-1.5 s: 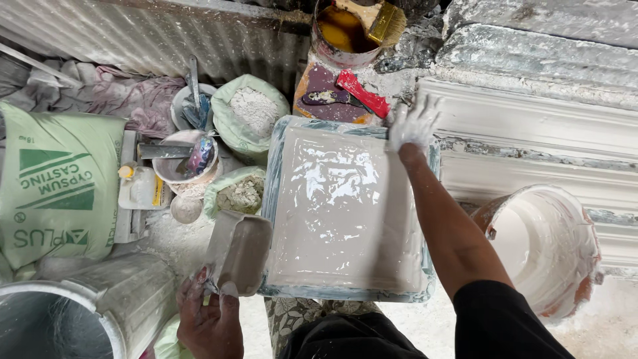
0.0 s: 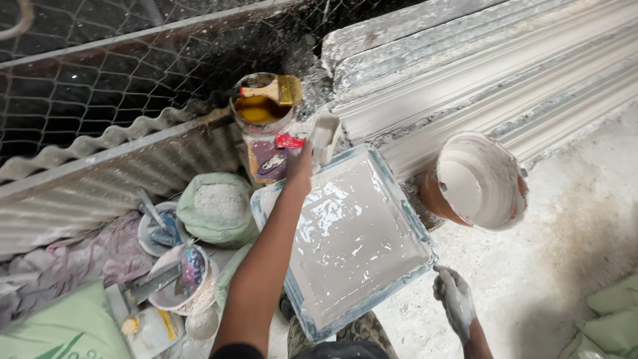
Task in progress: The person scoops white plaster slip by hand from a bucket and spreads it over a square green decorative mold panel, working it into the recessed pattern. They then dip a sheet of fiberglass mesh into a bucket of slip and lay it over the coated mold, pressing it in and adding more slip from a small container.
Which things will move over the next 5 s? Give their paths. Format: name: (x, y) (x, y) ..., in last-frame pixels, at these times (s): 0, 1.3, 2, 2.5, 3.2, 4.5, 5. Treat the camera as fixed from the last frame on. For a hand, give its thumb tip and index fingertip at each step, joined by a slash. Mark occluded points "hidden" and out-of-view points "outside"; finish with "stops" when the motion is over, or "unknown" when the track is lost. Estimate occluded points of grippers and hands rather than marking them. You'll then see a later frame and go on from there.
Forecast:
left hand: (311, 134)/(301, 137) (270, 256)/(268, 258) (269, 259)/(265, 256) (270, 256)/(265, 250) (242, 303)/(242, 296) outside outside
right hand: (443, 271)/(433, 269) (417, 217)/(416, 225) (415, 218)/(412, 227) (414, 212)/(418, 221) (308, 255)/(315, 223) (235, 304)/(221, 295) outside

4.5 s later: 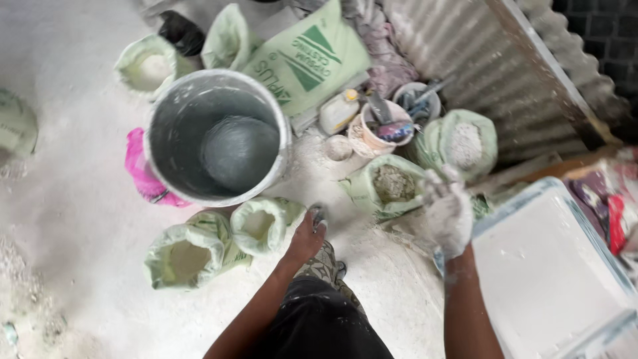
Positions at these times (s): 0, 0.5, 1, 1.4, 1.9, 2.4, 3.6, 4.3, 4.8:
bunch of white fiberglass strands: (239, 153) (239, 153) (239, 153) (242, 156) (215, 122) (147, 88) outside outside outside
left hand: (324, 224)/(317, 209) (250, 187)/(244, 182) (252, 149)/(234, 167) (252, 169)/(251, 166) (218, 151)/(218, 137) (190, 99)/(200, 76) (444, 238)/(442, 233) (532, 265)/(543, 249) (477, 220)/(473, 192)
right hand: (454, 187)/(446, 171) (336, 167)/(330, 161) (375, 171)/(368, 165) (387, 173)/(380, 170) (314, 148)/(309, 143) (202, 126)/(195, 91) outside (608, 268)/(610, 247) outside

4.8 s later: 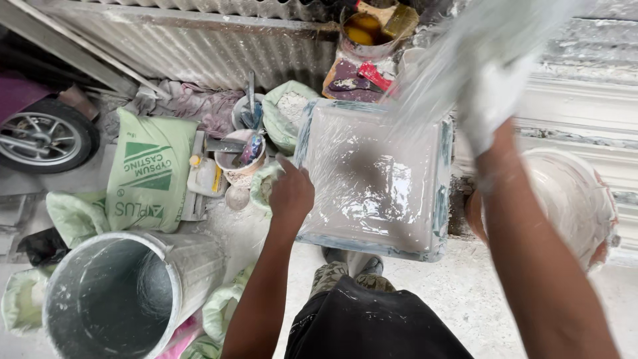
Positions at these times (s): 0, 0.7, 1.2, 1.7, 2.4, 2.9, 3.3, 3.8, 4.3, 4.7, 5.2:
bunch of white fiberglass strands: (474, 50) (534, 50) (581, 69) (553, 78) (564, 88) (629, 83) (605, 87) (545, 110) (444, 141) (581, 89) (486, 126)
left hand: (306, 171)/(286, 155) (326, 136)/(311, 125) (364, 142)/(360, 140) (394, 140)/(399, 137) (407, 147)/(411, 146) (380, 177)/(379, 176) (365, 170)/(364, 168) (351, 183)/(349, 177) (377, 196)/(385, 184) (369, 206)/(359, 194) (372, 192)/(379, 187)
right hand: (482, 53)/(509, 25) (512, 127)/(574, 28) outside (590, 73)/(626, 77) (619, 91)/(610, 68) outside (636, 80)/(637, 76) (557, 114)/(551, 108) (497, 155)/(469, 132) (625, 90)/(615, 78) (542, 128)/(527, 117)

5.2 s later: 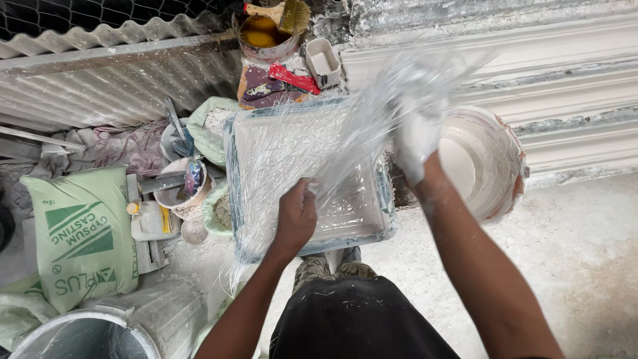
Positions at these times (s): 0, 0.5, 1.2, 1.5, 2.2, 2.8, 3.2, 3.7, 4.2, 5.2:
bunch of white fiberglass strands: (394, 100) (430, 84) (432, 111) (451, 99) (400, 121) (338, 119) (402, 93) (366, 130) (321, 162) (317, 163)
left hand: (313, 190)/(319, 183) (313, 210)/(305, 193) (307, 221)/(311, 213) (302, 230)/(304, 225) (269, 224)/(265, 221) (303, 180)/(309, 169) (271, 162)/(267, 160) (247, 128)/(241, 127) (280, 134)/(268, 112) (313, 150)/(300, 122)
right hand: (444, 88)/(427, 81) (442, 87)/(419, 86) (479, 52)/(498, 39) (528, 43)/(485, 44) (432, 56)/(441, 42) (356, 74)/(369, 47) (495, 16)/outside (407, 74)/(420, 54) (351, 126)/(340, 105) (324, 111)/(320, 98)

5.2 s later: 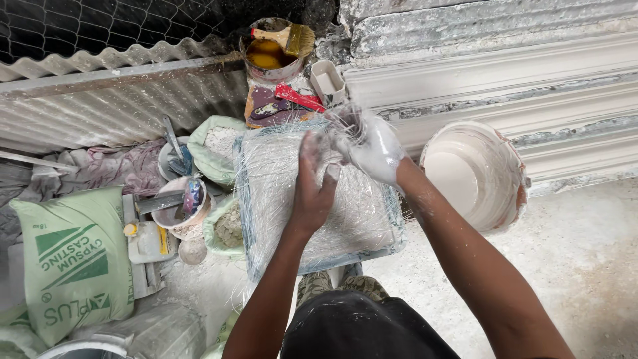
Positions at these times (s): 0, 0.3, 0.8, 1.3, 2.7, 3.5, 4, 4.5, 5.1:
bunch of white fiberglass strands: (329, 179) (320, 184) (315, 195) stops
left hand: (324, 167)/(310, 140) (289, 191)/(289, 190) (247, 192)/(239, 172) (322, 219)/(305, 184) (327, 230)/(329, 212) (350, 245)/(347, 206) (326, 221)/(326, 215) (306, 200)/(290, 179) (340, 205)/(337, 189)
right hand: (336, 130)/(331, 117) (362, 100)/(368, 81) (319, 212)/(307, 189) (296, 193)/(295, 160) (382, 229)/(374, 221) (365, 237)/(356, 231) (341, 214)/(330, 214) (353, 178)/(347, 162) (339, 204)/(329, 176)

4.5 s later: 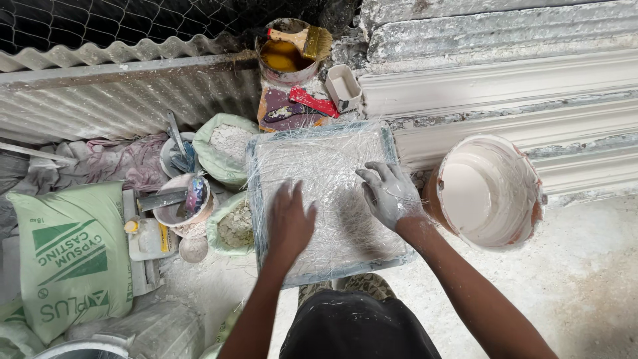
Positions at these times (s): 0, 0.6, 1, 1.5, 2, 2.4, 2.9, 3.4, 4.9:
small white plastic scoop container: (343, 88) (343, 88) (343, 88) (343, 88) (340, 94) (334, 84) (412, 99) (453, 193) (451, 188)
left hand: (316, 205)/(300, 183) (354, 214)/(352, 198) (309, 196)/(311, 195) (323, 134)/(319, 116) (338, 100)/(329, 108) (328, 94)/(321, 97) (379, 120)/(376, 120) (437, 185)/(427, 173) (413, 202)/(408, 182)
right hand: (366, 186)/(360, 169) (351, 211)/(341, 182) (362, 194)/(356, 188) (361, 219)/(354, 215) (395, 254)/(392, 244) (398, 254)/(389, 244) (469, 227)/(456, 219) (502, 230)/(491, 224) (470, 233)/(458, 231)

